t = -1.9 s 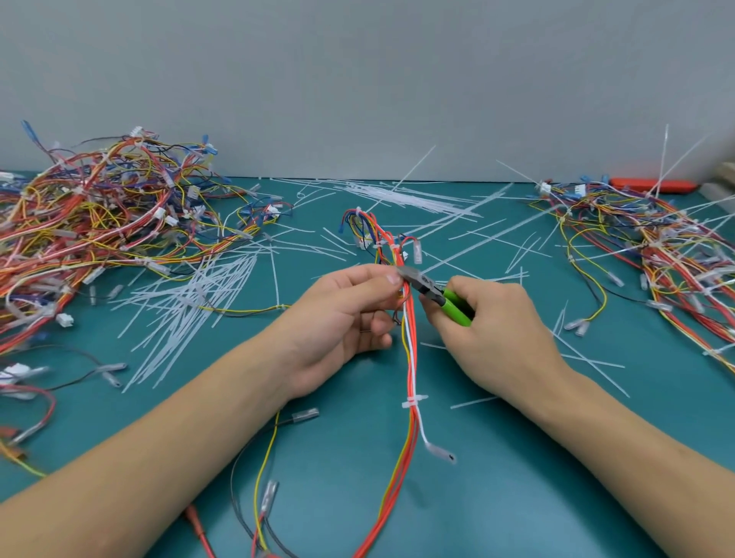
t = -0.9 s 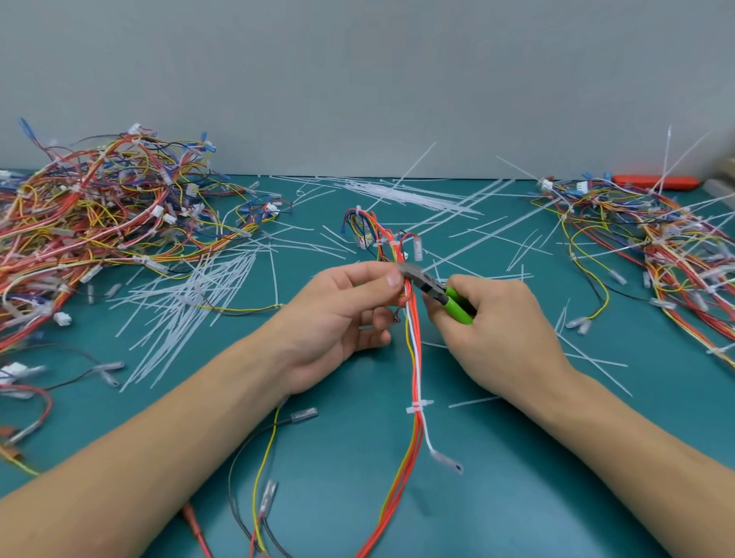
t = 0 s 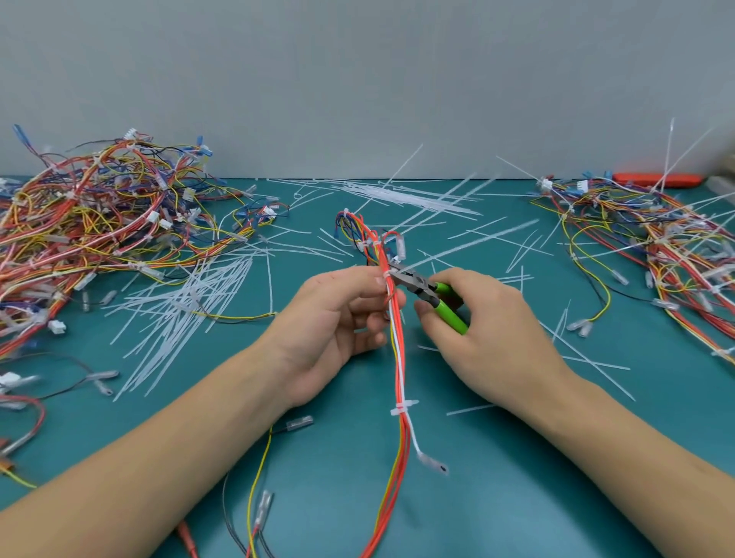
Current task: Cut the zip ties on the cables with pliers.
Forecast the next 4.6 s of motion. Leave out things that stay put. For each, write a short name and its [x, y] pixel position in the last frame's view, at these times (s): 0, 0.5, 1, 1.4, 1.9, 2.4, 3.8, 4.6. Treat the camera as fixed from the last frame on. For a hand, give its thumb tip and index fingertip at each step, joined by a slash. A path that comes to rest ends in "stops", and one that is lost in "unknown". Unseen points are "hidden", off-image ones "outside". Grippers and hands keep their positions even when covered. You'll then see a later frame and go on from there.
zip-tied red, yellow and white cable bundle: [396, 335] [404, 340] [407, 344] [405, 339] [407, 341] stops
right hand: [423, 305]/[424, 302] [417, 304]/[417, 296] [433, 308]/[462, 329] [429, 312]/[414, 290] [430, 306]/[438, 317] [424, 309]/[410, 291] [427, 307]/[416, 296] [434, 313]/[424, 303]

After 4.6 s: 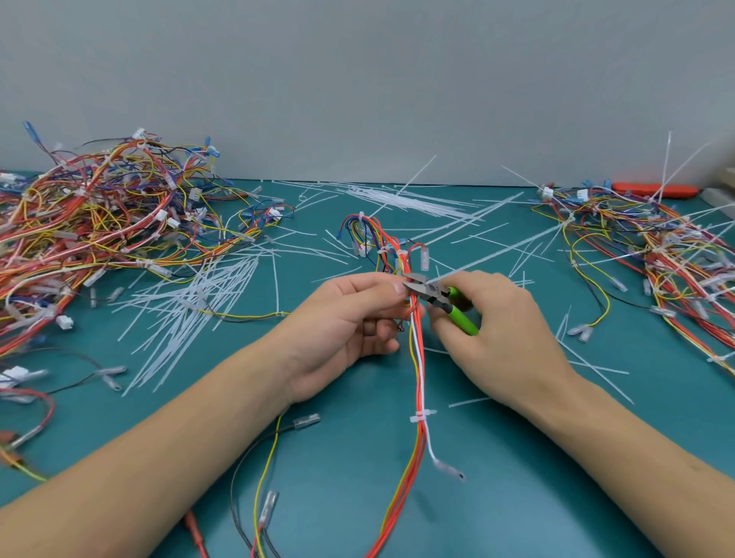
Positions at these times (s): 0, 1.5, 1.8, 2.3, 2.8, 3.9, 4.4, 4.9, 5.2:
right hand: [440, 315]/[429, 305] [434, 307]/[464, 325] [432, 306]/[467, 327] [437, 311]/[428, 304] [436, 311]/[455, 325] [434, 309]/[446, 322] [432, 305]/[462, 328] [423, 311]/[422, 310] [426, 308]/[422, 309]

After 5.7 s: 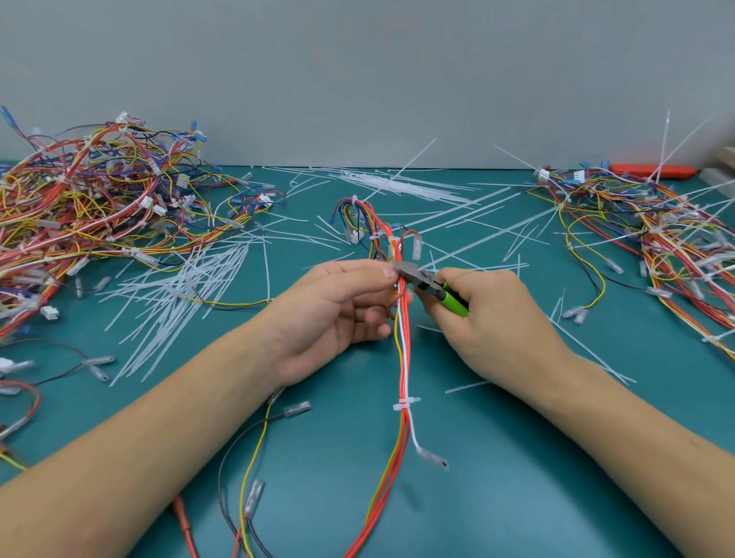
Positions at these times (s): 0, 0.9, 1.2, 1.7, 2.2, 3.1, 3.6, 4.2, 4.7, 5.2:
right hand: [421, 288]/[449, 313] [426, 297]/[423, 297] [427, 297]/[431, 304] [424, 291]/[444, 311] [428, 294]/[438, 309] [423, 292]/[440, 312] [424, 296]/[432, 309] [426, 299]/[431, 306] [432, 303]/[441, 316] [429, 301]/[428, 304]

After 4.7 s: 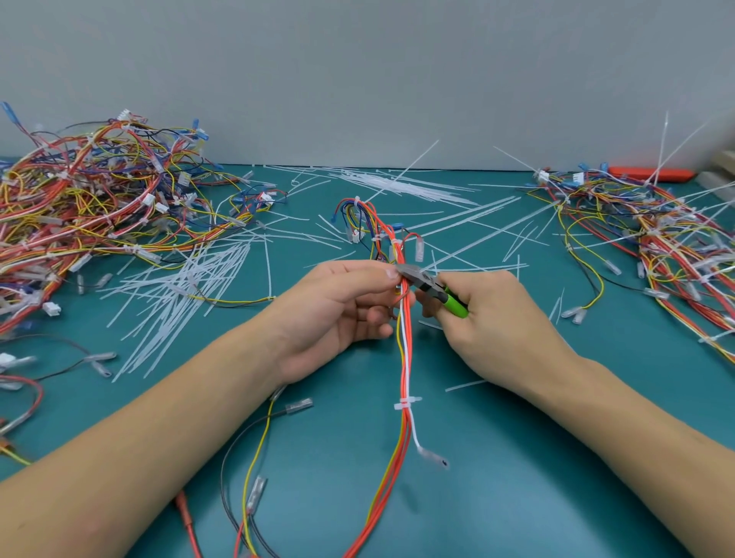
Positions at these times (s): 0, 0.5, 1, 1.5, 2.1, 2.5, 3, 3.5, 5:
right hand: [433, 302]/[442, 315] [430, 300]/[429, 302] [425, 294]/[442, 310] [422, 294]/[456, 319] [427, 300]/[421, 295] [417, 290]/[456, 315] [420, 295]/[456, 318] [421, 296]/[418, 298] [418, 293]/[413, 283]

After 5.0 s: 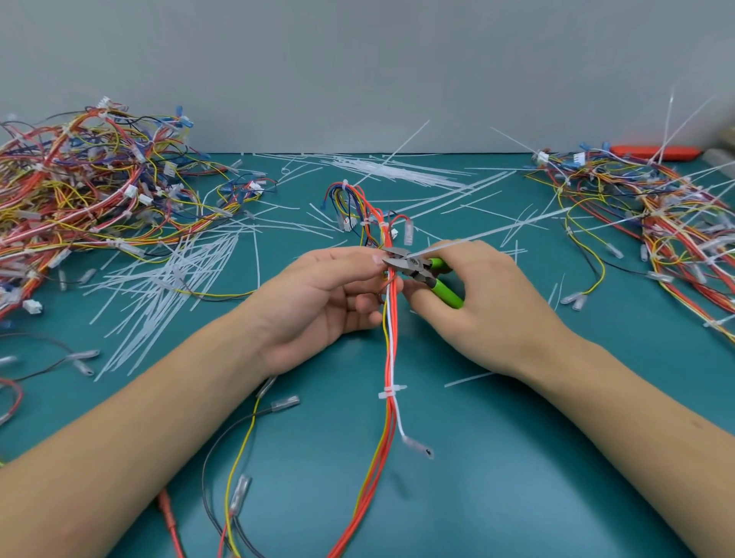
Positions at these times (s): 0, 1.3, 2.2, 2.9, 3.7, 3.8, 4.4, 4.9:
right hand: [410, 283]/[406, 272] [414, 279]/[417, 287] [417, 279]/[458, 302] [418, 283]/[415, 285] [420, 282]/[435, 297] [420, 282]/[425, 293] [419, 282]/[442, 299] [413, 282]/[434, 300]

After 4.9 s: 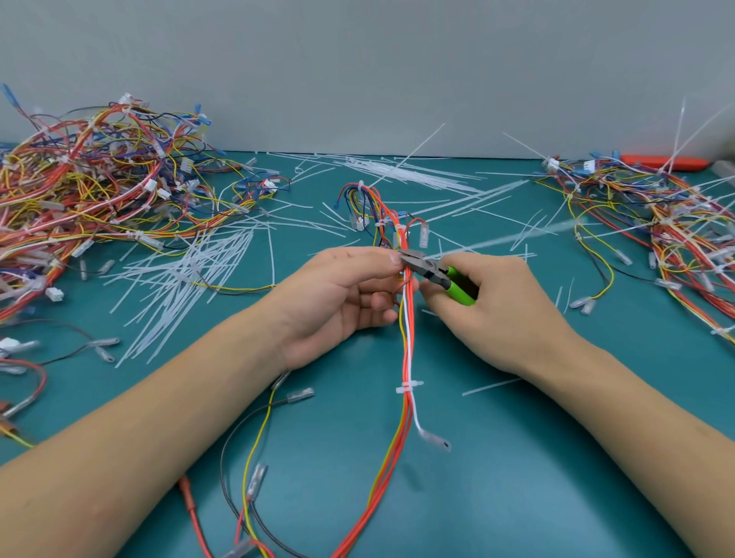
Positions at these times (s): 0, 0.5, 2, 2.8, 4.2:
green-handled cutting pliers: [446, 278] [446, 277] [464, 262] [490, 243] [487, 250]
zip-tied red, yellow and white cable bundle: [408, 318] [403, 314] [407, 316] [430, 330] [435, 339]
left hand: [403, 263]/[418, 267] [403, 261]/[414, 266] [403, 260]/[417, 264] [427, 286]/[426, 281] [399, 273]/[425, 280]
right hand: [426, 282]/[446, 300] [429, 284]/[433, 289] [435, 263]/[470, 290] [445, 244]/[438, 240] [448, 260]/[436, 248]

